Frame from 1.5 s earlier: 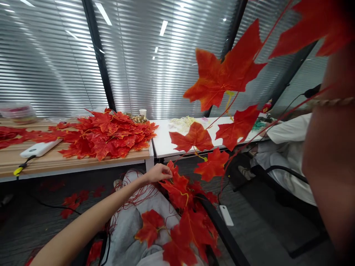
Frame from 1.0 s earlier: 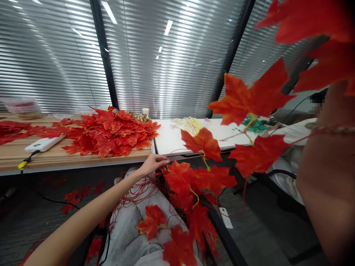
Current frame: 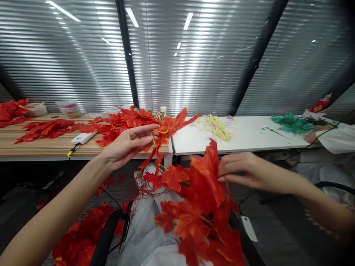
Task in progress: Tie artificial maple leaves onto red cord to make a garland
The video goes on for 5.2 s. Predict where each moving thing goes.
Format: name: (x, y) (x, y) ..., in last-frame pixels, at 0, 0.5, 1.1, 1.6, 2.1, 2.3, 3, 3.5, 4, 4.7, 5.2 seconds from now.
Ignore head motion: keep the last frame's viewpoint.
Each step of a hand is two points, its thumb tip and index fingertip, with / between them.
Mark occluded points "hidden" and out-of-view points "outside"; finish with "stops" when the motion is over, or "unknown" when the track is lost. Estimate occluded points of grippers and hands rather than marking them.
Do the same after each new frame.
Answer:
red cord garland with maple leaves: (194, 188) (176, 200) (177, 212) (176, 205) (175, 206) (174, 206) (177, 211) (179, 211) (177, 219) stops
left hand: (154, 140)/(158, 127) (172, 159)/(172, 152) (181, 173)/(180, 171) (183, 166)/(177, 171) (177, 169)/(174, 173) (179, 170)/(173, 176) unknown
right hand: (223, 181)/(219, 184) (200, 174)/(187, 162) (191, 156)/(188, 162) (189, 145)/(188, 154) (190, 146)/(188, 156) (191, 145)/(190, 155) (203, 144)/(202, 155) (230, 125)/(224, 134) (241, 106)/(235, 116) (242, 104)/(233, 116) (259, 100)/(250, 113)

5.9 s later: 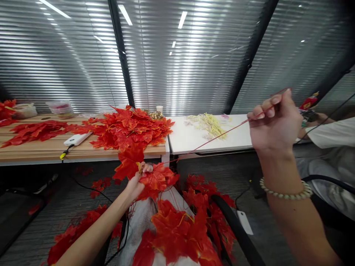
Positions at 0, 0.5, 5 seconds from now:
left hand: (145, 163)/(141, 169) (144, 163)/(140, 168) (171, 193)/(175, 189)
right hand: (289, 85)/(280, 104) (256, 100)/(248, 107) (181, 162)/(178, 165)

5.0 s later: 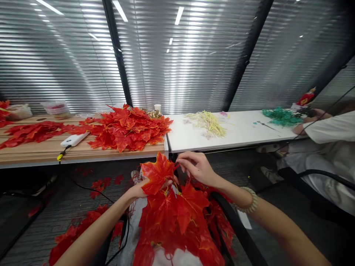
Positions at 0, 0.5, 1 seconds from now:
left hand: (170, 192)/(174, 187) (168, 186)/(173, 181) (169, 182)/(169, 184)

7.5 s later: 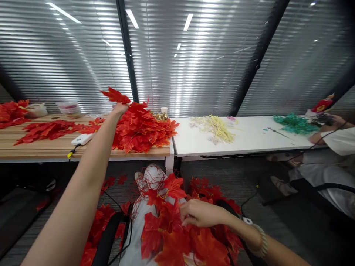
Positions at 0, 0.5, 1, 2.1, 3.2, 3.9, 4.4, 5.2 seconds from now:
red cord garland with maple leaves: (180, 225) (179, 225) (178, 228) (185, 228) (186, 228) (188, 226) (190, 223) (195, 219)
red maple leaf sprig: hidden hidden (116, 130) (148, 211) (146, 203) (149, 215) (139, 207) (141, 206)
right hand: (184, 225)/(185, 226) (183, 224)/(184, 226) (181, 217)/(183, 221) (196, 183)/(194, 188) (201, 185)/(201, 192) (207, 182)/(207, 191) (224, 171)/(222, 177) (229, 150)/(225, 156)

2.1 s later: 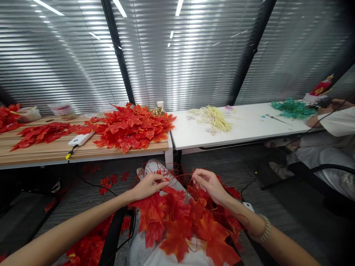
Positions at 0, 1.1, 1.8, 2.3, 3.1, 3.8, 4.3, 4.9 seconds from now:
red cord garland with maple leaves: (186, 218) (187, 219) (188, 217) (190, 213) (194, 210) (203, 205) (200, 203) (201, 196)
red maple leaf sprig: (149, 205) (146, 199) (150, 210) (140, 203) (141, 201) (162, 233) (148, 240) (139, 231)
left hand: (169, 182)/(167, 190) (163, 180)/(164, 180) (168, 184)/(167, 188) (156, 178)/(154, 184) (160, 180)/(160, 185) (197, 240)/(207, 232) (170, 211)/(168, 227) (164, 203)/(156, 211)
right hand: (194, 176)/(193, 181) (199, 177)/(200, 184) (204, 174)/(204, 182) (220, 161)/(219, 167) (223, 141)/(220, 147) (214, 124)/(210, 129) (249, 108)/(244, 114) (249, 105)/(245, 111)

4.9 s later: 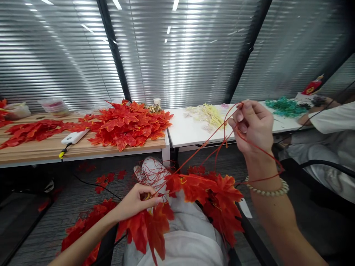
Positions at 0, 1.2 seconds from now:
red maple leaf sprig: (136, 228) (144, 243)
left hand: (161, 200)/(153, 208) (165, 209)/(168, 217)
right hand: (244, 102)/(240, 108) (272, 85)/(269, 92)

